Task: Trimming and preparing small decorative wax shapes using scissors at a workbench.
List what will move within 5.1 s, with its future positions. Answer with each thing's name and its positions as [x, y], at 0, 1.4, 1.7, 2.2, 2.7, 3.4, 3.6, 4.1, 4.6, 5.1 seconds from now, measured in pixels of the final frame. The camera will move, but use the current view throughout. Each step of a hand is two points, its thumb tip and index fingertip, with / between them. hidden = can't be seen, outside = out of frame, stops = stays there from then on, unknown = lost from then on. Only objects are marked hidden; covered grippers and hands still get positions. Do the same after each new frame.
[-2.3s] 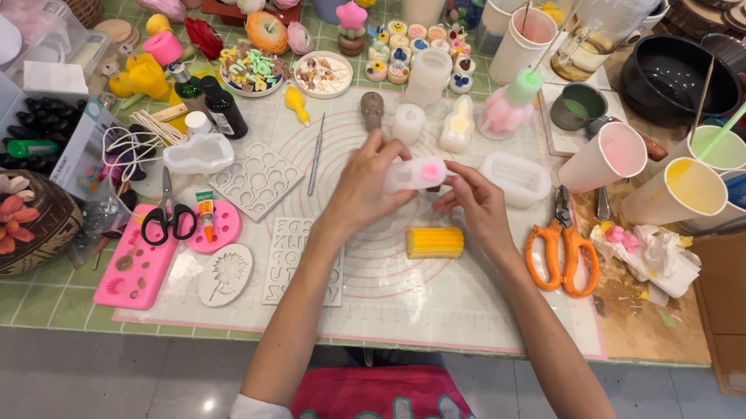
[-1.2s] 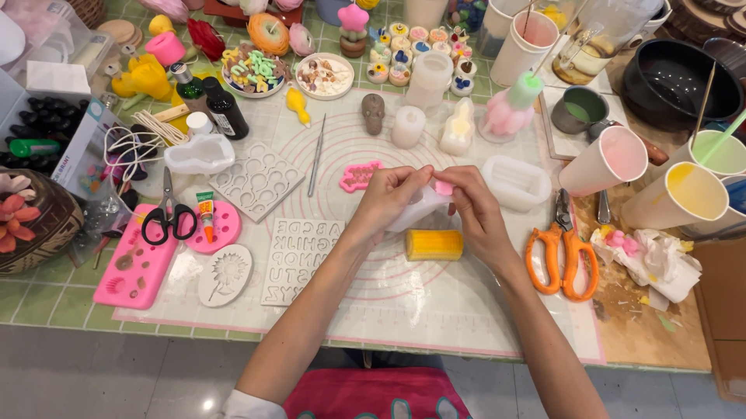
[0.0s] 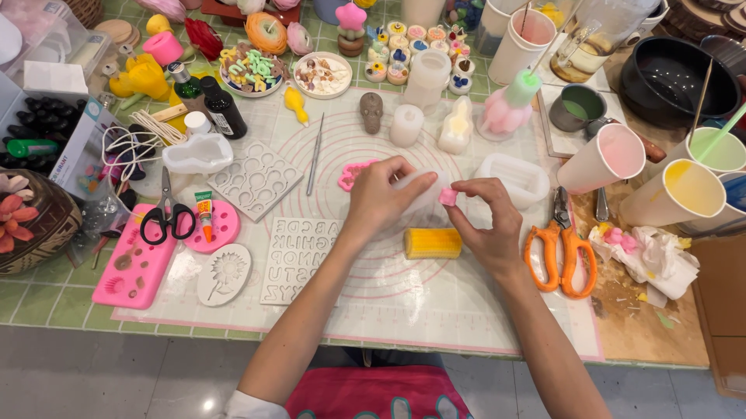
white three-cavity silicone mold: [417, 196] [309, 164] stops
small pink wax shape: [448, 197] hidden [402, 181] [392, 184] stops
black-handled scissors: [167, 209] [167, 209] [167, 209] [167, 209] [167, 209] [167, 209] [167, 209] [167, 209] [167, 209] [286, 240]
left hand: [434, 181]/[413, 187] [423, 181]/[424, 163] [405, 183]/[400, 175] [385, 180]/[396, 160] [395, 187]/[405, 170] [386, 168]/[393, 156] [389, 175]/[395, 163] [386, 185]/[398, 171] [378, 225]/[379, 205] [189, 216]/[149, 195]
right hand: [450, 204]/[461, 187] [439, 194]/[454, 157] [446, 194]/[445, 168] [445, 196]/[443, 170] [444, 196]/[442, 170] [499, 189]/[498, 173] [567, 225]/[576, 220] [540, 267]/[573, 253] [562, 253]/[562, 236] [456, 289]/[453, 275]

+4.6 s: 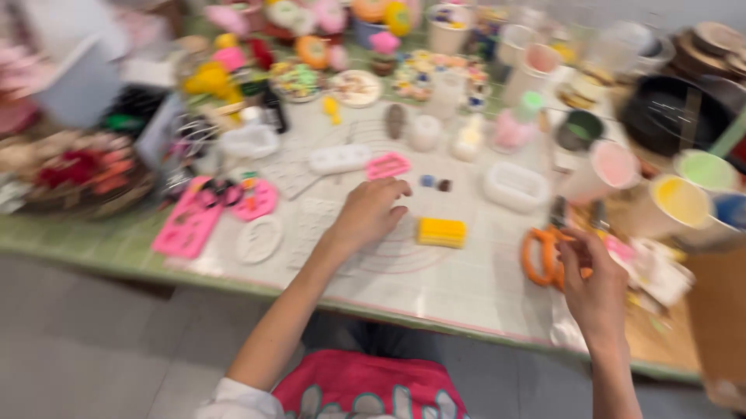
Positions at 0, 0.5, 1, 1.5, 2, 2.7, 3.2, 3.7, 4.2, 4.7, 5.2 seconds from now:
white three-cavity silicone mold: [339, 158] [339, 158] [339, 158] [349, 151] [392, 178] [404, 184] [404, 191] [401, 198] [400, 200] stops
black-handled scissors: [217, 186] [317, 219] [433, 256] [561, 183] [517, 180] [517, 187] [521, 189] [522, 190] [519, 191] stops
left hand: [401, 209]/[404, 192] [243, 186]/[216, 163] [412, 244]/[415, 230] [353, 173]/[352, 139] [386, 194]/[399, 166] [396, 203]/[409, 167] [400, 209]/[407, 165] [395, 215]/[406, 188] [392, 219]/[414, 183] [388, 225]/[391, 214] [389, 225]/[391, 214]
right hand: [564, 246]/[566, 232] [465, 270]/[463, 257] [438, 281]/[416, 263] [549, 209]/[550, 203] [517, 188]/[518, 175] [518, 197]/[527, 163] [523, 196]/[530, 162] [523, 196]/[523, 165] [520, 197]/[519, 167] stops

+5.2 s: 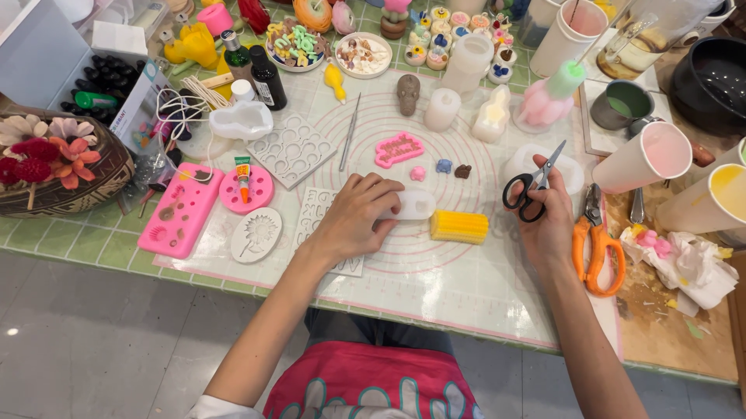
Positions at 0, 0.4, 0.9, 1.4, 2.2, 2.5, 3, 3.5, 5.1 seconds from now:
left hand: [390, 226]/[391, 215] [391, 224]/[423, 197] [362, 218]/[389, 163] [362, 207]/[386, 164] [362, 210]/[388, 167] [364, 210]/[389, 168] [363, 200]/[382, 168] [357, 187]/[363, 173] [368, 184]/[346, 166]

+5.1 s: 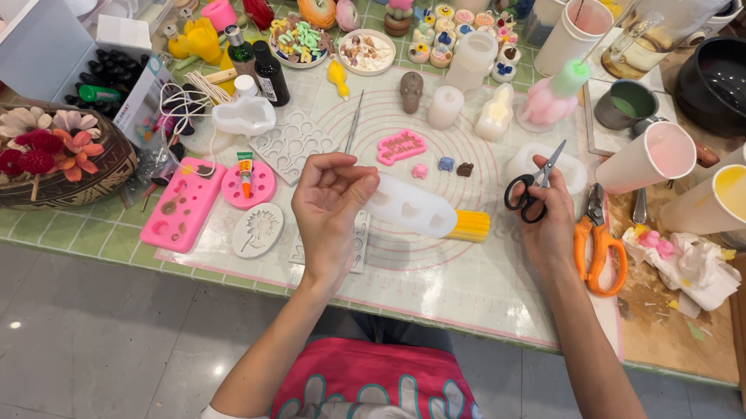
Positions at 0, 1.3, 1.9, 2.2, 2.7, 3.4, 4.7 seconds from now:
white three-cavity silicone mold: [408, 207] [315, 102] [310, 128] stops
small pink wax shape: [420, 171] [420, 171] [420, 171] [426, 169] [485, 169] [639, 274] [627, 269]
black-handled scissors: [535, 185] [537, 175] [541, 163] [544, 164] [535, 168] [570, 334] [568, 323]
left hand: [373, 181]/[352, 162] [272, 94]/[262, 101] [413, 149]/[416, 134] [418, 176]/[421, 164] [460, 180]/[473, 157] [598, 291]/[602, 256] [602, 288]/[598, 258]
right hand: [535, 192]/[536, 159] [541, 181]/[524, 158] [527, 180]/[534, 166] [532, 176]/[524, 169] [520, 187]/[517, 177] [546, 352]/[544, 348] [538, 332]/[549, 336]

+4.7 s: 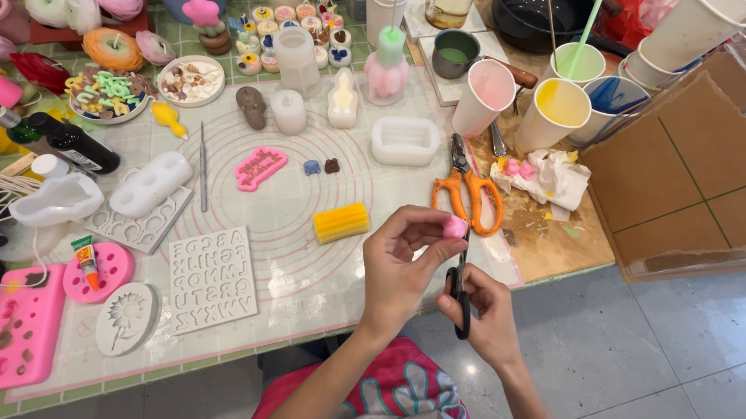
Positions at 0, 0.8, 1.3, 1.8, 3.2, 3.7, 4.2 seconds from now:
small pink wax shape: [455, 228] [468, 235] [504, 238] [521, 234] [515, 235] [503, 223] [505, 224]
black-handled scissors: [462, 279] [488, 286] [527, 289] [540, 285] [560, 231] [517, 270] [514, 273]
left hand: [459, 244]/[448, 219] [472, 250]/[463, 230] [506, 253]/[498, 236] [522, 246]/[516, 231] [513, 245]/[516, 226] [493, 228]/[497, 213] [497, 229]/[500, 213]
right hand: [439, 299]/[452, 297] [465, 296]/[495, 307] [507, 293]/[550, 313] [520, 287]/[561, 312] [525, 238]/[520, 246] [491, 281]/[504, 287] [490, 282]/[514, 294]

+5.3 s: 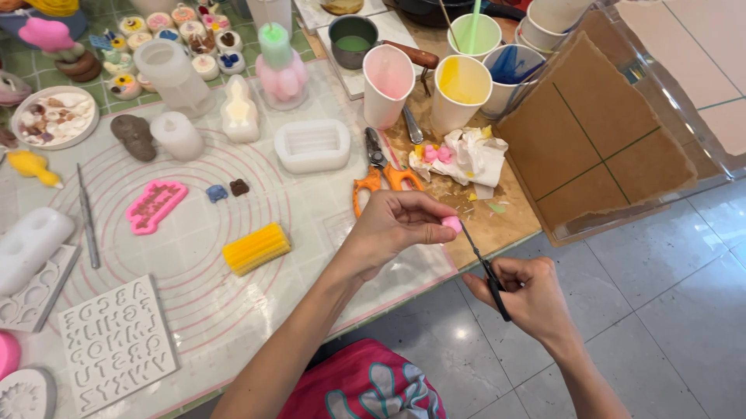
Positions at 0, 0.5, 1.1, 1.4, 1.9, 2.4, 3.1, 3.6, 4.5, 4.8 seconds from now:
small pink wax shape: [451, 223] [464, 218] [456, 217] [456, 204] [454, 207] [467, 197] [464, 204] [464, 208] [451, 208] [452, 210]
black-handled scissors: [486, 270] [497, 260] [494, 259] [512, 223] [498, 207] [498, 192] [511, 202] [504, 219] [471, 263] [473, 264]
left hand: [449, 233]/[452, 213] [462, 223]/[467, 208] [459, 229]/[473, 187] [452, 217]/[468, 199] [457, 216]/[468, 198] [462, 202]/[458, 193] [459, 209]/[471, 194] [458, 217]/[468, 195] [447, 224]/[453, 197] [448, 224]/[454, 201]
right hand: [469, 279]/[507, 299] [482, 269]/[520, 289] [480, 267]/[529, 281] [484, 240]/[482, 240] [468, 212]/[463, 217] [480, 192]/[467, 206] [488, 204]/[476, 218] [481, 226]/[474, 242] [451, 278]/[465, 292] [453, 276]/[478, 296]

